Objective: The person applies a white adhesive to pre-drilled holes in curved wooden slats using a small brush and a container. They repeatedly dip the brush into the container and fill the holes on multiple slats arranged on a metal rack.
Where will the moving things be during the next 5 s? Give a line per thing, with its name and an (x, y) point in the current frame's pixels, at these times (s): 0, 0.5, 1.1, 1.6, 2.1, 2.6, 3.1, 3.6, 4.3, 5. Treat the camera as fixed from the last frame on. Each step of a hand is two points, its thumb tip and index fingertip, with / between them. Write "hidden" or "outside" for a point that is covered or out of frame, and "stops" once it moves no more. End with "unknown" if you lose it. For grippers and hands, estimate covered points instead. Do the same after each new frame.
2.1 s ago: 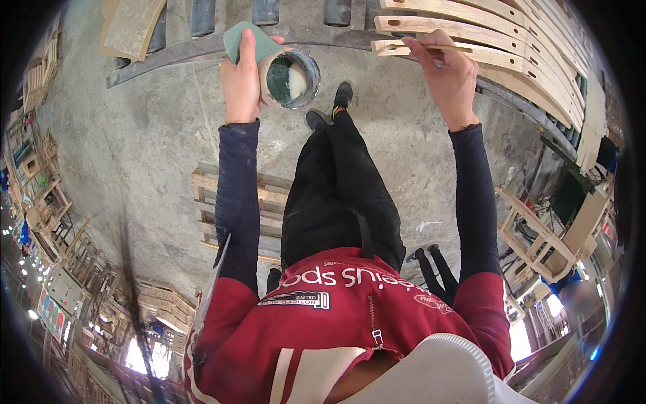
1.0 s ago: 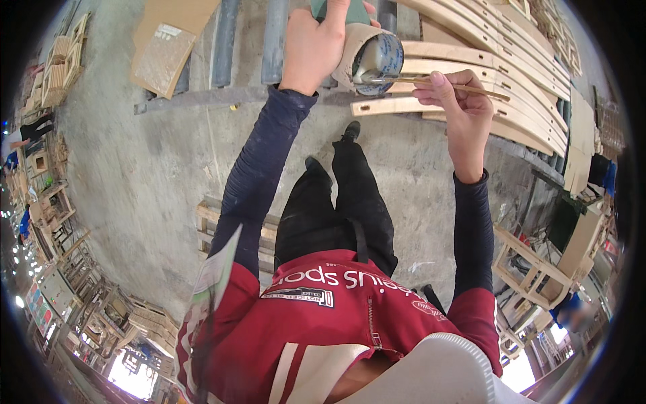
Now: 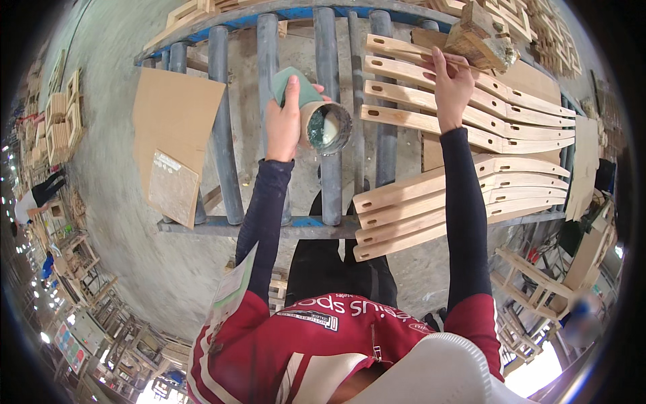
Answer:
round glue container with green base: (320, 122) (296, 127) (287, 128) (279, 129) (279, 128) (398, 188) (477, 307) (516, 306) (568, 267) (584, 247)
thin wooden glue brush: (436, 58) (414, 45) (419, 41) (393, 23) (406, 24) (548, 184) (498, 313) hidden hidden hidden
curved wooden slat with holes: (489, 211) (489, 211) (489, 211) (489, 211) (489, 211) (489, 211) (489, 211) (459, 175) (545, 200) (564, 181)
left hand: (294, 75)/(315, 88) (273, 82)/(296, 96) (263, 84)/(287, 97) (254, 88)/(276, 99) (254, 86)/(278, 98) (400, 151)/(411, 160) (490, 280)/(485, 273) (400, 195)/(406, 183) (506, 239)/(504, 222) (571, 164)/(570, 149)
right hand: (436, 51)/(437, 56) (421, 37)/(422, 44) (421, 32)/(425, 39) (392, 14)/(403, 19) (399, 20)/(405, 24) (548, 185)/(538, 171) (498, 300)/(492, 295) (527, 310)/(526, 305) (570, 273)/(570, 267) (584, 255)/(584, 251)

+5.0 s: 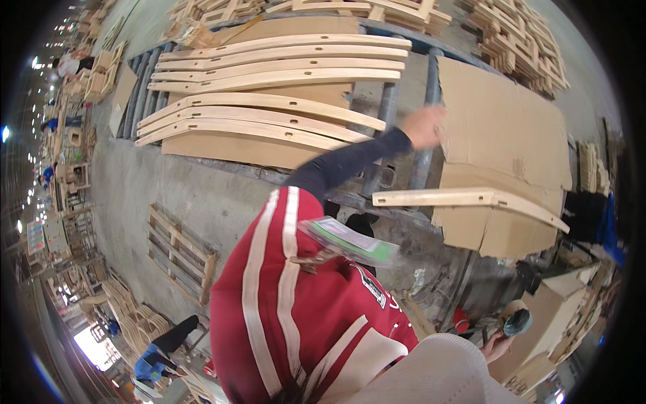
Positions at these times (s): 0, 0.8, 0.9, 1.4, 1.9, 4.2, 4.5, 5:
round glue container with green base: (515, 319) (519, 298) (521, 298) (515, 283) (524, 272) (103, 150) (119, 145) (131, 148)
thin wooden glue brush: hidden hidden hidden (519, 313) (529, 301) (112, 147) (124, 146) (149, 150)
curved wooden slat with holes: (264, 43) (280, 31) (308, 14) (541, 120) (543, 157) hidden hidden hidden
left hand: (442, 138)/(442, 114) (291, 43)/(294, 35) (313, 36)/(314, 26) (514, 114)/(516, 104) (529, 173)/(535, 159) (94, 139)/(102, 134) (112, 131)/(121, 129) (125, 134)/(133, 134)
right hand: (512, 333)/(513, 326) (516, 314)/(516, 307) (516, 312)/(517, 305) (528, 291)/(528, 281) (537, 277)/(535, 270) (110, 146)/(113, 143) (123, 145)/(125, 147) (146, 146)/(152, 146)

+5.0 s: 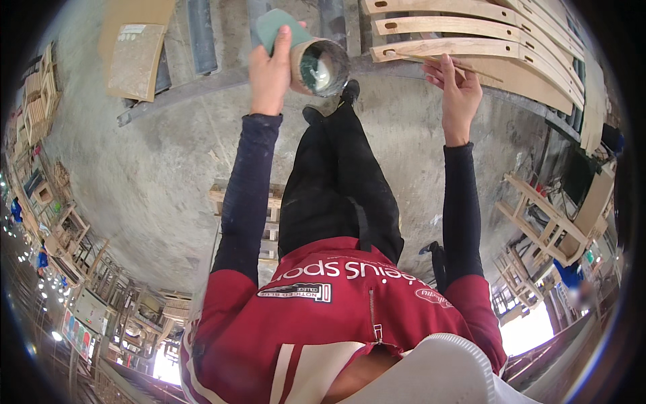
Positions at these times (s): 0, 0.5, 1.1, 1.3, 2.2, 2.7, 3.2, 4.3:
round glue container with green base: (313, 63) (295, 85) (295, 87) (294, 87) (342, 26) (379, 6) (383, 1) (287, 57)
thin wooden glue brush: (444, 65) (443, 67) (446, 60) (430, 51) (440, 53) (473, 50) (448, 38) (443, 30)
left hand: (287, 27)/(301, 27) (267, 49)/(281, 49) (269, 52)/(283, 51) (265, 52)/(280, 51) outside outside outside (250, 16)/(273, 18)
right hand: (446, 57)/(444, 57) (444, 59)/(444, 59) (436, 52)/(437, 53) (411, 48)/(418, 50) (427, 47)/(429, 39) (465, 45)/(466, 40) (470, 44)/(459, 39) (438, 23)/(437, 24)

